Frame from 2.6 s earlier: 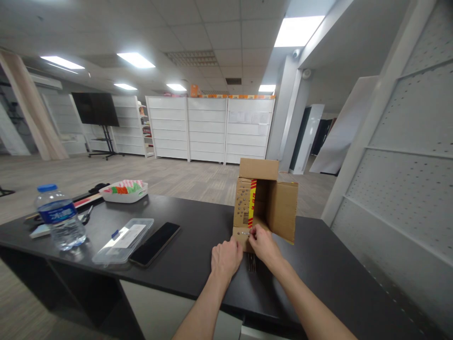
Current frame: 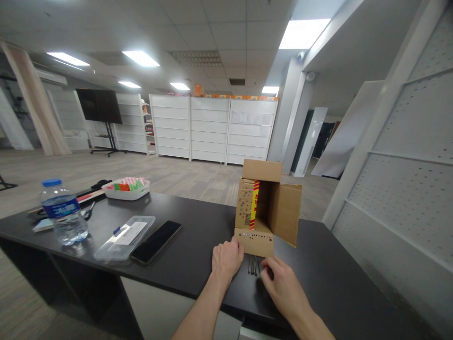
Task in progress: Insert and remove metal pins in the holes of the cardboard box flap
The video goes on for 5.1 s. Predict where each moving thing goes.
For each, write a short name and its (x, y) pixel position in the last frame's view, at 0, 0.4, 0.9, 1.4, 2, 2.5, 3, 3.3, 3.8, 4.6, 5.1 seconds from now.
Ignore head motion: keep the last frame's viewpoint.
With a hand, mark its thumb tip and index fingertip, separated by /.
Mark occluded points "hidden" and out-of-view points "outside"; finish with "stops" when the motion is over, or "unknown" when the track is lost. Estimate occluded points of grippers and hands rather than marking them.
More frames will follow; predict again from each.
left hand: (238, 243)/(235, 247) (238, 242)/(235, 247) (239, 242)/(235, 247) (239, 243)/(235, 247) (240, 245)/(239, 248) (247, 244)/(246, 242) (243, 238)/(243, 235) (243, 236)/(243, 233) (246, 234)/(246, 232) stops
right hand: (266, 267)/(260, 271) (264, 275)/(257, 275) (262, 276)/(253, 269) (265, 269)/(260, 267) (276, 260)/(274, 263) (274, 258)/(272, 260) stops

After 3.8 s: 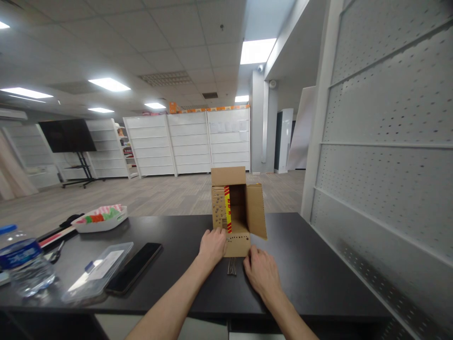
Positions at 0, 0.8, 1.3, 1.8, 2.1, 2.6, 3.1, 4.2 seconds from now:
thin metal pin: (218, 236) (219, 236) (219, 235) (224, 229) (225, 253) (228, 269) stops
left hand: (224, 240)/(224, 237) (225, 240)/(225, 237) (226, 242)/(226, 240) (224, 236)/(225, 237) (221, 253)/(224, 254) (224, 271)/(228, 272) (226, 274)/(230, 275) (224, 242)/(224, 239)

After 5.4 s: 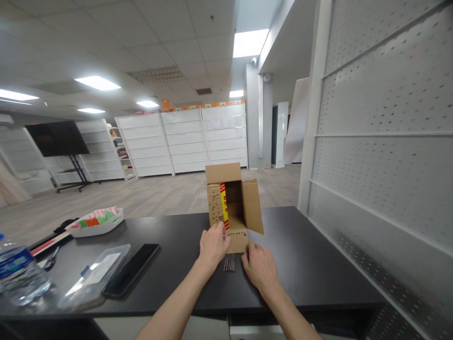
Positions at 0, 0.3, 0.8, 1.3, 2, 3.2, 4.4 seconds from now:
thin metal pin: (224, 228) (221, 255) (225, 266) (226, 265) (226, 265) (226, 265) hidden
thin metal pin: (223, 236) (223, 236) (223, 236) (223, 236) (222, 233) (224, 230) (224, 267)
left hand: (224, 236)/(224, 235) (220, 258)/(222, 259) (221, 274)/(226, 272) (221, 261)/(224, 259) (223, 238)/(223, 237) (225, 237)/(225, 236) (221, 272)/(224, 275)

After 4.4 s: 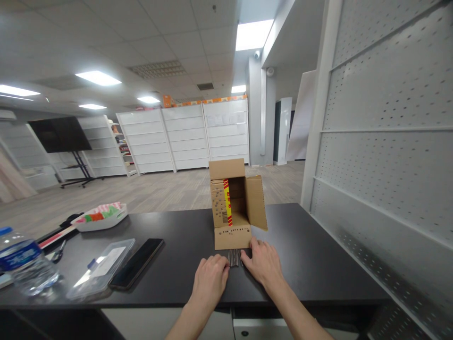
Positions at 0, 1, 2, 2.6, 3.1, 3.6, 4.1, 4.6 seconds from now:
thin metal pin: (229, 231) (228, 229) (229, 228) (229, 227) (229, 221) (220, 253) (227, 261) (228, 262)
left hand: (224, 266)/(227, 269) (227, 235)/(228, 235) (229, 232)/(229, 231) (230, 233)/(231, 230) (228, 227)/(228, 227) (218, 255)/(220, 257) (224, 266)/(228, 265) (225, 267)/(229, 269)

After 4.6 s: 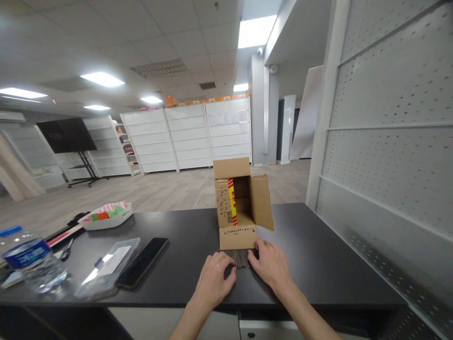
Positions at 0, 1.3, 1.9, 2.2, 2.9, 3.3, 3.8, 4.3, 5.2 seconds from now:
thin metal pin: hidden hidden hidden hidden (253, 251) (253, 251) (255, 250) (253, 249) (252, 231)
left hand: (232, 268)/(235, 269) (236, 268)/(237, 269) (237, 269)/(237, 268) (230, 259)/(230, 264) (225, 256)/(224, 264) (225, 257)/(224, 264) (225, 257)/(224, 263) stops
right hand: (253, 250)/(257, 250) (248, 267)/(245, 265) (250, 265)/(247, 265) (252, 263)/(250, 262) (260, 253)/(262, 255) (260, 252)/(263, 256) (261, 252)/(261, 254) (260, 252)/(259, 254) (256, 235)/(255, 237)

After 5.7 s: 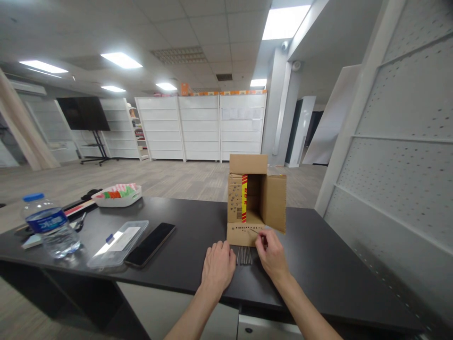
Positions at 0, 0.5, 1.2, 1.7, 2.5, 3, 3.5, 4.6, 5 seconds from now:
thin metal pin: (255, 232) (245, 229) (242, 229) (237, 229) (233, 229) hidden hidden hidden hidden
right hand: (261, 238)/(258, 238) (247, 232)/(244, 232) (245, 233)/(241, 233) (241, 234)/(236, 232) (237, 239)/(231, 229) (238, 238)/(234, 230) (238, 239)/(234, 232) (252, 247)/(247, 249) (269, 245)/(267, 249)

